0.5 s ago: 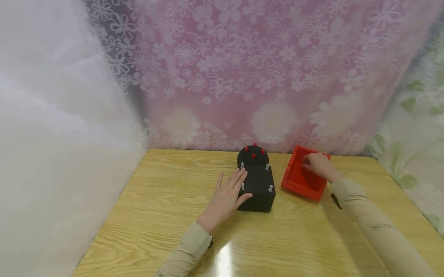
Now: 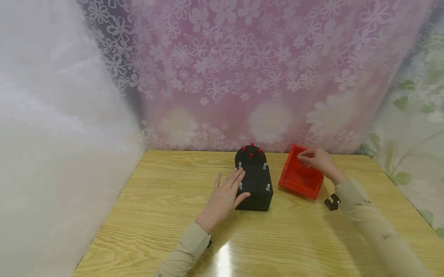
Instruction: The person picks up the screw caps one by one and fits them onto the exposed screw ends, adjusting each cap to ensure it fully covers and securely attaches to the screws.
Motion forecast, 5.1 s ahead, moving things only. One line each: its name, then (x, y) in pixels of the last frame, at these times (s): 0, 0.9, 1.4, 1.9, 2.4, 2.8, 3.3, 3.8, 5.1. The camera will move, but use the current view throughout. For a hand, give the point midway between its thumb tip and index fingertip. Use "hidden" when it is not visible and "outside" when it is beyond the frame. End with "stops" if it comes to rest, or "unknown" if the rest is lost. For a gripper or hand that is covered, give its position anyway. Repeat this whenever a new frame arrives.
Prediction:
small red screw cap: hidden hidden (277, 151) (255, 154) (243, 157) (241, 159) (240, 161) stops
right hand: (301, 157) (300, 151) (281, 149) (260, 151) (248, 155) (245, 158) (244, 160) (243, 162) (294, 140)

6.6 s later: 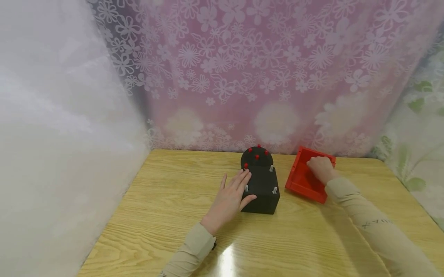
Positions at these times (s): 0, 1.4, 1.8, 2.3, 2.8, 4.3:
small red screw cap: hidden hidden hidden (298, 153) (285, 156) (272, 163)
right hand: (318, 168) (311, 155) (311, 150) (301, 151) (291, 155) (276, 163)

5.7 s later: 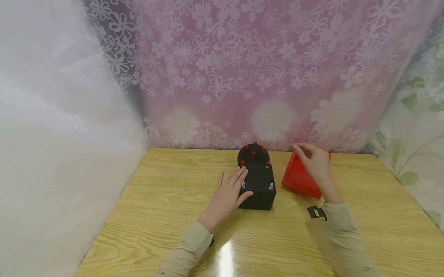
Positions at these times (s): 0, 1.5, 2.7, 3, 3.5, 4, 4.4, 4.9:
small red screw cap: hidden hidden hidden hidden hidden hidden (289, 155) (277, 158)

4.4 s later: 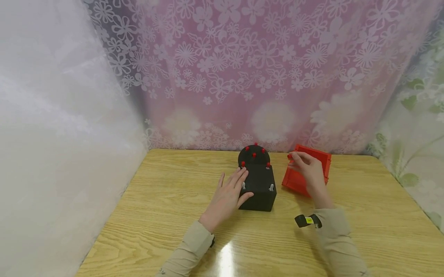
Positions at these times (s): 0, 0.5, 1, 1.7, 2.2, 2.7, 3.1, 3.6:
small red screw cap: (289, 156) (277, 159) (262, 165) (244, 181) stops
right hand: (294, 153) (282, 155) (266, 162) (250, 178) (247, 182) (251, 177) (267, 162) (292, 147)

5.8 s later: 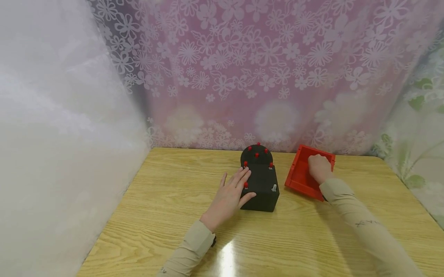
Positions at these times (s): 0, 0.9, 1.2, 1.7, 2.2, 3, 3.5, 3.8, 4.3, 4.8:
small red screw cap: hidden hidden hidden hidden (293, 164) (282, 172) (279, 179) (277, 182) stops
right hand: (317, 166) (305, 162) (305, 159) (304, 161) (299, 162) (287, 170) (284, 178) (283, 180) (282, 182) (280, 185)

